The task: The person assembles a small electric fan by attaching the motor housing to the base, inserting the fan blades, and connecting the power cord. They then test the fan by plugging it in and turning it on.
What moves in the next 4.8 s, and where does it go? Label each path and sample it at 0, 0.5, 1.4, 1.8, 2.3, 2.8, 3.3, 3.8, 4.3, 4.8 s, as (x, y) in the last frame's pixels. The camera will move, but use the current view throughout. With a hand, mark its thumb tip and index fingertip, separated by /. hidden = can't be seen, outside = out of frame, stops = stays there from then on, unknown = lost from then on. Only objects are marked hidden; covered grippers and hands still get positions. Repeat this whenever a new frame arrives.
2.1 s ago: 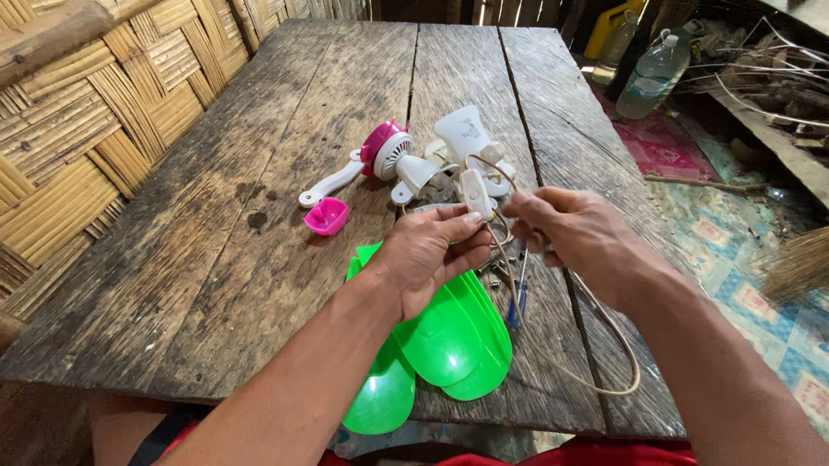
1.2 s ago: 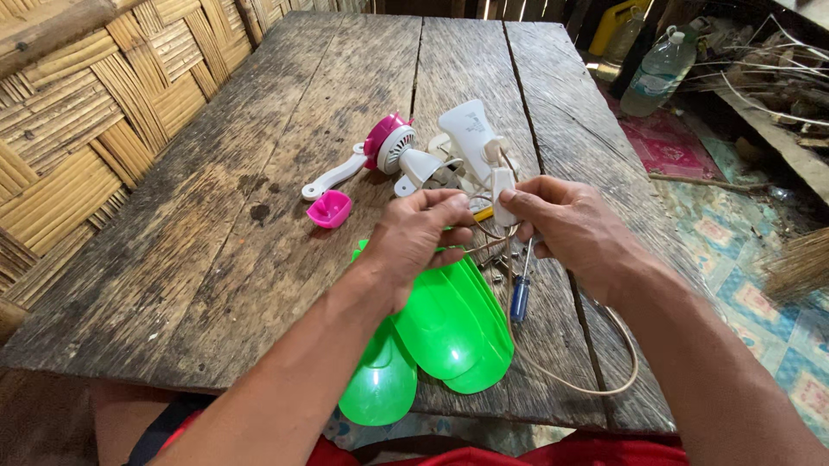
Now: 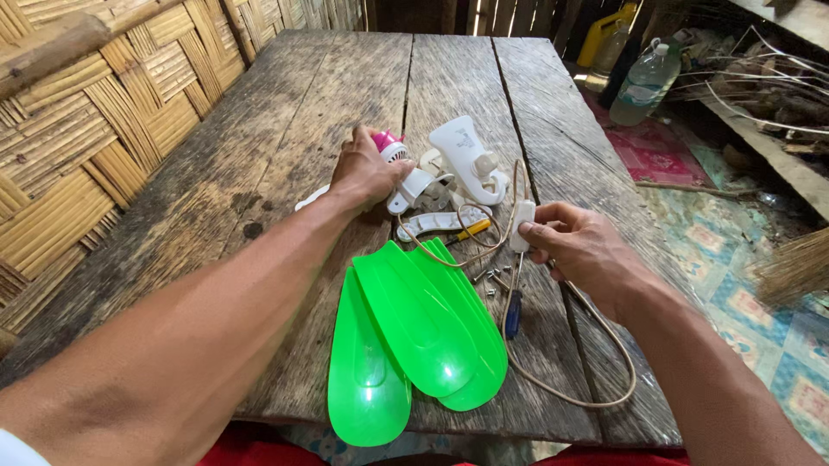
pink and white fan motor housing: (391, 150) (391, 155) (387, 173) (399, 178) (417, 176) (421, 174) (413, 175) (418, 179) stops
power cord with white inline switch: (522, 225) (514, 237) (493, 252) (505, 290) stops
left hand: (409, 167)/(376, 142) (399, 159)/(371, 152) (368, 158)/(368, 157) (374, 159)/(393, 160) (395, 156)/(411, 158) (399, 156)/(413, 161) (391, 154)/(403, 153) (396, 157)/(412, 160) stops
right hand: (525, 227)/(521, 231) (515, 239)/(520, 239) (519, 226)/(515, 222) (505, 167)/(507, 147) (459, 116)/(479, 75) (497, 102)/(487, 84) (480, 112)/(473, 99) (471, 117)/(486, 117) (467, 126)/(454, 119) (460, 150)/(454, 132)

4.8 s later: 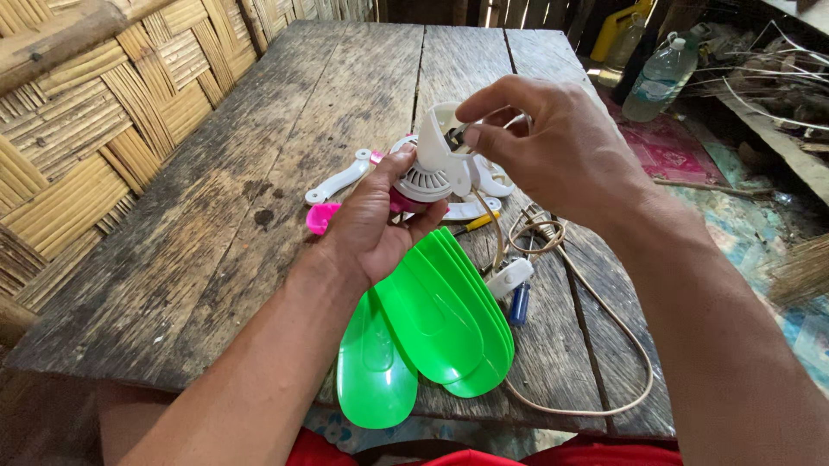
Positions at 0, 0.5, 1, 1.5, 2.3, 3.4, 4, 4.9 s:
right hand: (470, 138)/(464, 120) (466, 142)/(457, 120) (466, 143)/(457, 123) (450, 137)/(453, 121) (449, 144)/(446, 118) (459, 150)/(456, 125) (446, 141)/(453, 117) (458, 148)/(451, 122)

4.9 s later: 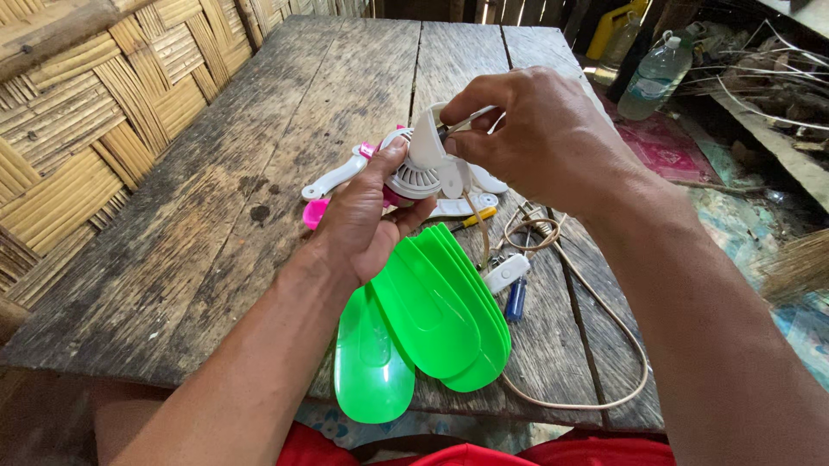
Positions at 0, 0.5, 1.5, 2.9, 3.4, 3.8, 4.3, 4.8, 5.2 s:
right hand: (456, 143)/(448, 116) (450, 133)/(457, 123) (446, 138)/(458, 124) (447, 143)/(451, 127) (464, 133)/(461, 113) (462, 141)/(459, 126) (456, 134)/(448, 116) (447, 130)/(452, 108) (445, 122)/(447, 104)

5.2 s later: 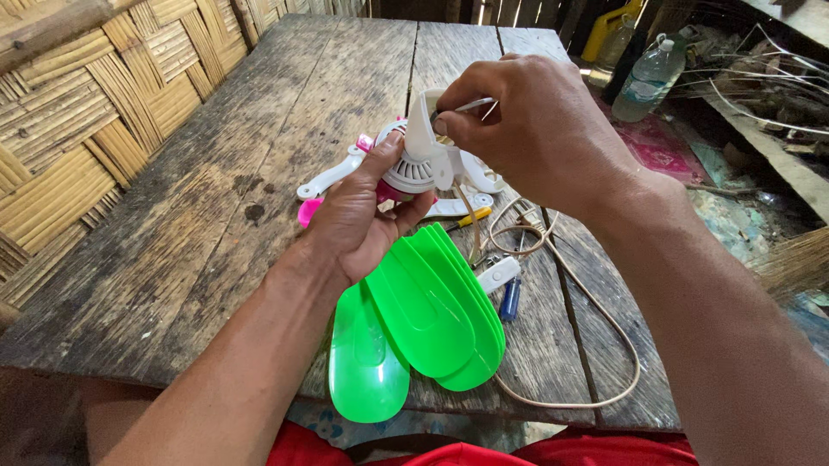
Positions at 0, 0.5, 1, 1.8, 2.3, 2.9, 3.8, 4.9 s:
right hand: (444, 121)/(446, 103) (457, 130)/(446, 116) (452, 133)/(447, 118) (467, 128)/(453, 119) (454, 131)/(454, 112) (452, 133)/(456, 111) (455, 130)/(457, 109) (457, 139)/(450, 119)

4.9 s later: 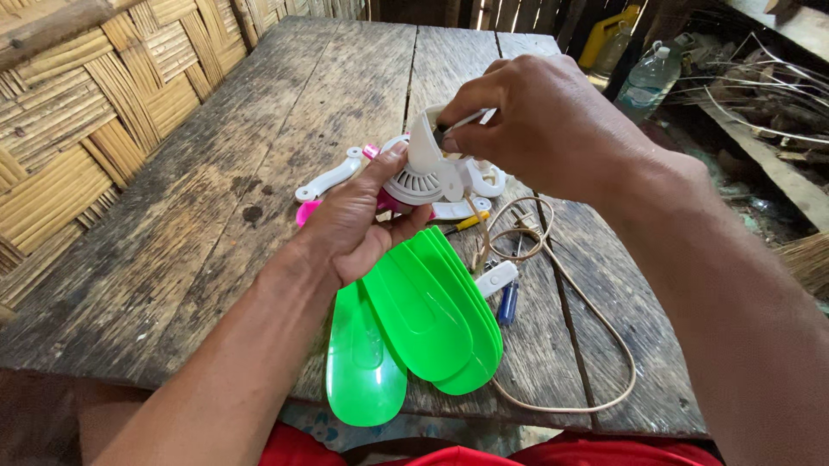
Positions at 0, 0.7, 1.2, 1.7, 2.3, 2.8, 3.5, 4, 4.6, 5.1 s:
pink and white fan motor housing: (414, 173) (419, 173) (417, 176) (416, 177) (407, 181) (398, 183) (398, 182) (400, 178) stops
left hand: (399, 149)/(411, 157) (401, 148)/(432, 161) (399, 149)/(432, 165) (396, 143)/(433, 167) (393, 151)/(419, 168) (394, 165)/(411, 184) (391, 167)/(410, 181) (393, 164)/(412, 178) (395, 161)/(416, 174) (393, 160)/(415, 168)
right hand: (455, 141)/(448, 121) (447, 132)/(449, 110) (451, 125)/(448, 108) (441, 134)/(449, 112) (443, 146)/(444, 125) (436, 156)/(444, 138) (443, 153)/(443, 131) (450, 149)/(444, 130) (446, 150)/(444, 131) (443, 150)/(445, 128)

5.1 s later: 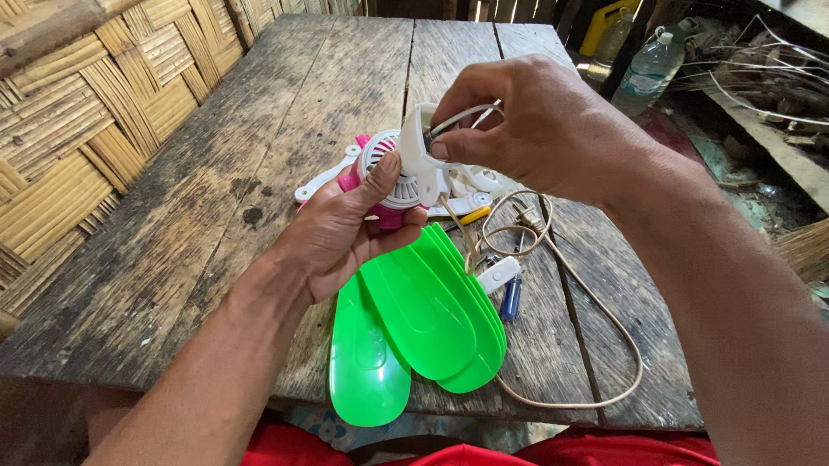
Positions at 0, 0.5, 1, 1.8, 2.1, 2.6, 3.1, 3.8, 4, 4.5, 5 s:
left hand: (389, 159)/(411, 166) (387, 163)/(409, 168) (388, 166)/(413, 175) (394, 171)/(411, 180) (396, 172)/(417, 184) (392, 166)/(414, 176) (390, 165)/(410, 174) stops
right hand: (438, 147)/(440, 124) (440, 153)/(439, 126) (443, 155)/(437, 133) (439, 151)/(445, 133) (433, 143)/(443, 135) (439, 148)/(445, 121) (434, 154)/(442, 133) (436, 149)/(442, 127) (440, 148)/(440, 130) (431, 140)/(431, 123) (441, 134)/(423, 116)

